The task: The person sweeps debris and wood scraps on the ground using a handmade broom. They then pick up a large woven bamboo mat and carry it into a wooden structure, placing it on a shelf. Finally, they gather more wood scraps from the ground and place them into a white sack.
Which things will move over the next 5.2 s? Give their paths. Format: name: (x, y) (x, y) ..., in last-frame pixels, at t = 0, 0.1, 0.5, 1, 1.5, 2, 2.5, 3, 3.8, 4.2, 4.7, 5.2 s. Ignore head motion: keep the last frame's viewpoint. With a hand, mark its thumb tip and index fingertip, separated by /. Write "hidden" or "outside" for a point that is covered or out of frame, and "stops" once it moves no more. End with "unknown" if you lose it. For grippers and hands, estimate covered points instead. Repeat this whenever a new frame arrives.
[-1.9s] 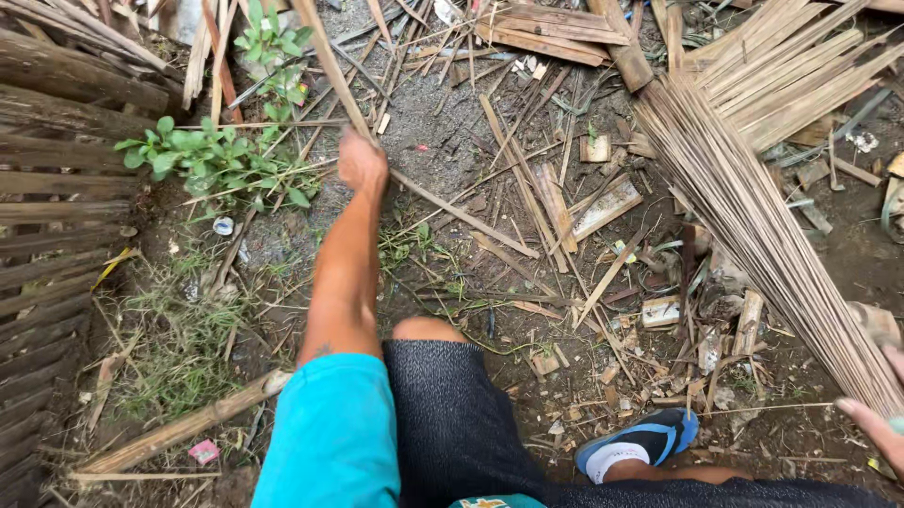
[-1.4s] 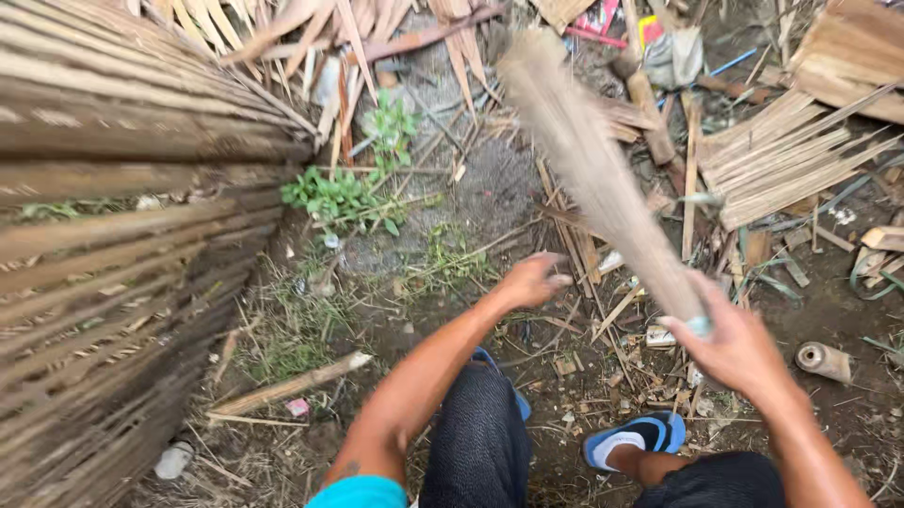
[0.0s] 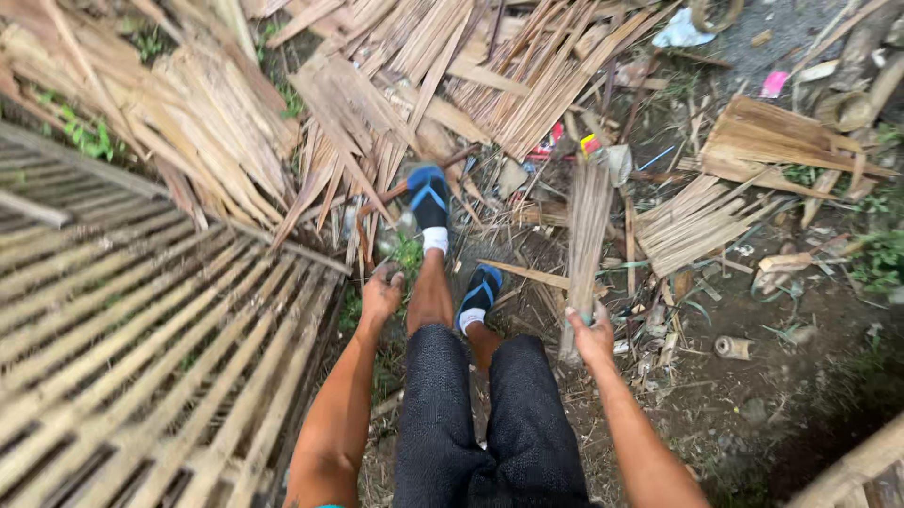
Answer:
handmade stick broom: (586, 247) (615, 225) (576, 91) outside outside stops
long woven palm thatch panel: (424, 35) (424, 35) (424, 35) (424, 35) outside outside outside outside outside outside outside outside
left hand: (402, 271)/(397, 261) (401, 257)/(396, 249) (412, 159)/(414, 165) (376, 133)/(383, 124) (371, 16)/(374, 3) outside outside outside outside outside outside outside
right hand: (569, 312)/(592, 298) (589, 295)/(616, 281) (552, 196)/(606, 165) outside outside outside outside outside outside outside outside outside

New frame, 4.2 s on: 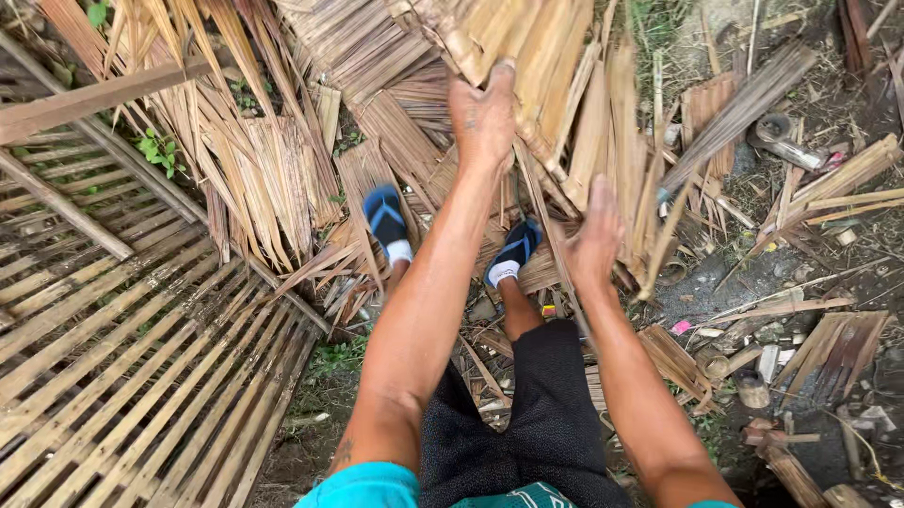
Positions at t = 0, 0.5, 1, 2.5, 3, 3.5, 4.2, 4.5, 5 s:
long woven palm thatch panel: (558, 92) (546, 91) (527, 111) (441, 15) outside outside outside (429, 101) (425, 194)
wide woven palm thatch panel: (360, 42) (370, 28) (387, 70) hidden hidden hidden hidden hidden hidden
dark-streaked palm thatch section: hidden hidden hidden outside outside outside outside (412, 61) hidden
left hand: (510, 64)/(499, 48) (365, 75)/(344, 61) (355, 49)/(319, 46) outside/(173, 15) (223, 46)/(247, 48) outside outside outside/(342, 7) outside
right hand: (553, 224)/(603, 175) (554, 185)/(570, 162) (538, 180)/(546, 171) (492, 47)/(473, 16) outside (404, 49)/(388, 16) (369, 8)/outside (428, 149)/(446, 120) (439, 291)/(459, 291)

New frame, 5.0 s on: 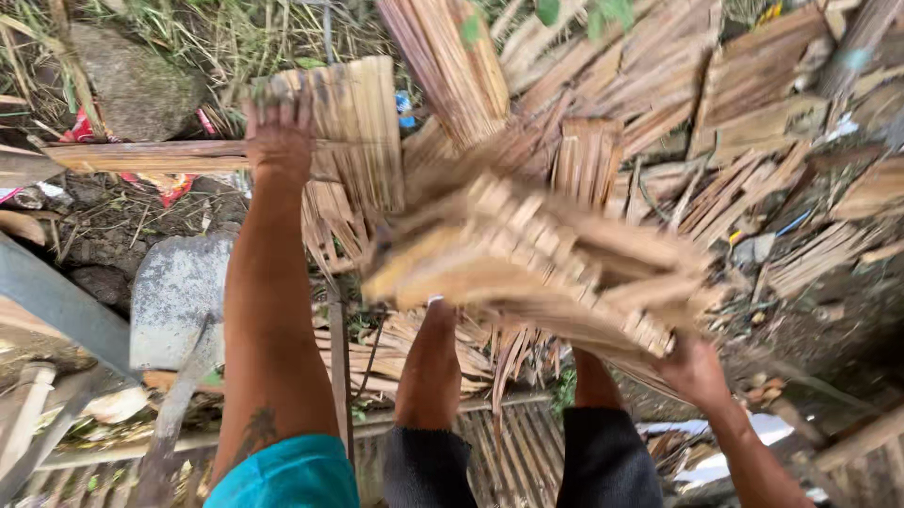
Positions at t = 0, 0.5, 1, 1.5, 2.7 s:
long woven palm thatch panel: (544, 261) (720, 228) (734, 208) (803, 219) (868, 243)
small pale thatch piece: (346, 134) (346, 134) (413, 296) (709, 352) hidden
small brown thatch piece: (449, 63) (449, 63) (449, 63) (449, 63) (667, 188)
left hand: (302, 152)/(305, 85) (312, 118)/(307, 45) (438, 259)/(429, 239) (868, 335)/(835, 275) (651, 265)/(616, 228)
right hand: (647, 356)/(662, 337) (738, 334)/(754, 322) (742, 309)/(788, 302) (819, 327)/(881, 300) (782, 298)/(859, 297)

